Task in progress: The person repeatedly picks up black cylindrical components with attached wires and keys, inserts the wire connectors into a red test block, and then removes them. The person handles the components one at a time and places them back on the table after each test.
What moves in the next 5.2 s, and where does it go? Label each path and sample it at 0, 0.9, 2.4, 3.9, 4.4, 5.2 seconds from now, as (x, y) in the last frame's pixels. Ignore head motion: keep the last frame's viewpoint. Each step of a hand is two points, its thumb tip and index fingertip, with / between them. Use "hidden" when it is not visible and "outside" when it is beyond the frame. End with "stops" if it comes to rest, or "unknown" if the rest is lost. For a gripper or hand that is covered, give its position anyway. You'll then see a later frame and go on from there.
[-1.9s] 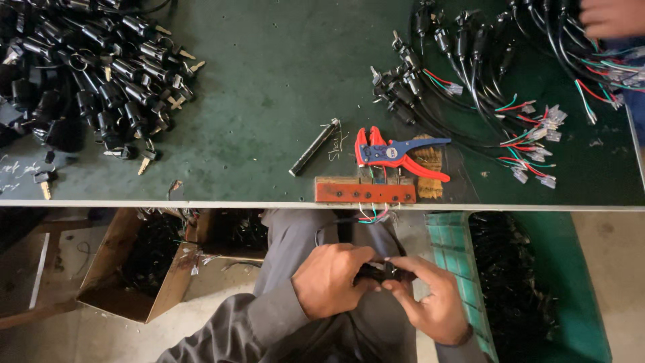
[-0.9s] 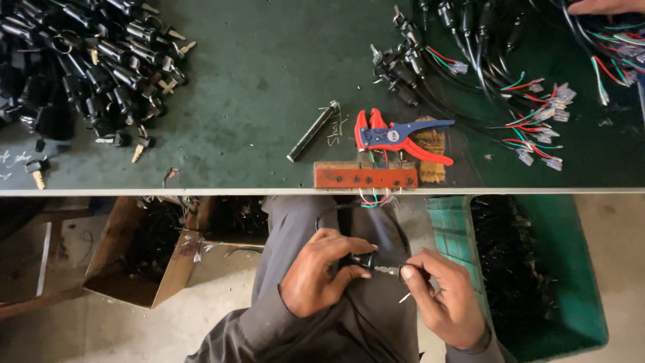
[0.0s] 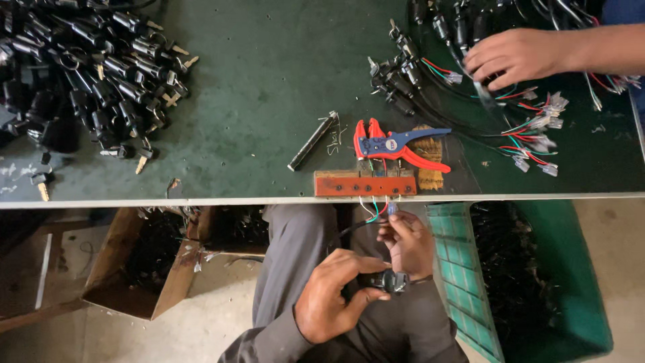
black ignition switch with wires: (383, 281) (387, 289) (398, 284) (451, 72) stops
black-headed keys on a ring: hidden hidden (414, 307) (469, 67) stops
black ignition switch with wires: hidden hidden hidden hidden outside (315, 261)
left hand: (383, 296)/(383, 266) (385, 305)/(390, 274) (367, 300)/(397, 276) (374, 263)/(378, 244) (60, 138)/(18, 103) (334, 276)/(333, 249)
right hand: (395, 217)/(394, 213) (399, 212)/(402, 209) (412, 274)/(398, 288) (426, 201)/(436, 180) (413, 263)/(415, 251) (430, 264)/(406, 261)

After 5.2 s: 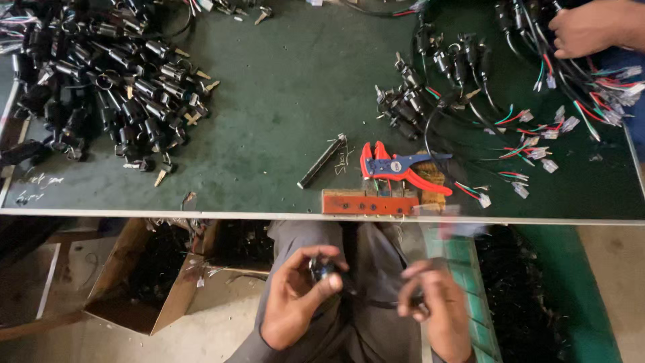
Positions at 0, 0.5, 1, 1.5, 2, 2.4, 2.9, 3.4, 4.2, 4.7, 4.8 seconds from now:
black ignition switch with wires: (322, 268) (343, 277) (338, 283) (339, 273) (340, 241) (345, 236) (345, 232) (343, 229) (354, 234) stops
left hand: (341, 281)/(340, 255) (380, 282)/(377, 273) (370, 291)/(371, 281) (367, 269)/(368, 269) (362, 230)/(365, 231) (368, 226)/(371, 228) (367, 222)/(367, 224) (364, 217)/(366, 222) (379, 225)/(377, 236) (378, 225)/(376, 234) (376, 225)/(377, 230)
right hand: (432, 274)/(409, 272) (387, 301)/(385, 278) (392, 302)/(382, 294) (378, 276)/(374, 273) (386, 231)/(389, 234) (383, 229)/(388, 233) (383, 226)/(389, 230) (383, 223)/(388, 211) (392, 226)/(395, 228) (390, 212)/(398, 212) (375, 215)/(388, 208)

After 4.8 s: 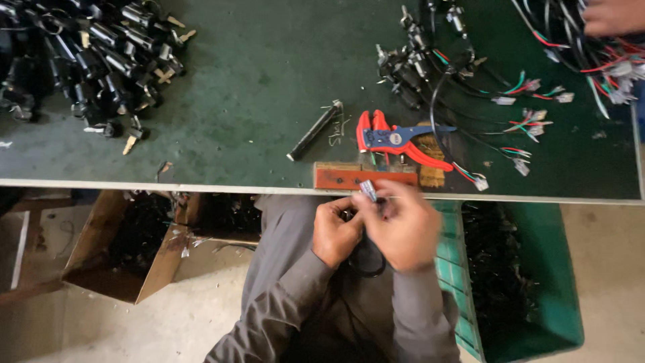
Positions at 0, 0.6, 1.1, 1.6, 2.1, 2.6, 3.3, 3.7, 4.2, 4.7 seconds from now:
black ignition switch with wires: (347, 215) (343, 215) (346, 214) (352, 228) (369, 273) (366, 271) (367, 267) (367, 263) (367, 263) (383, 277)
black-headed keys on a ring: hidden hidden hidden hidden (387, 273) (389, 277) (389, 277) (478, 266) (414, 275) (402, 271)
left hand: (370, 208)/(371, 212) (371, 205)/(367, 216) (372, 206)/(367, 217) (369, 235)/(358, 211) (372, 291)/(375, 266) (376, 289)/(385, 273) (378, 285)/(388, 266) (378, 280)/(387, 255) (378, 283)/(388, 257) (389, 293)/(398, 263)
right hand: (370, 197)/(384, 190) (400, 201)/(397, 199) (407, 202)/(399, 203) (374, 210)/(369, 211) (400, 264)/(394, 260) (394, 292)/(399, 280) (395, 294)/(402, 266) (503, 258)/(490, 261) (418, 278)/(426, 269) (401, 269)/(406, 290)

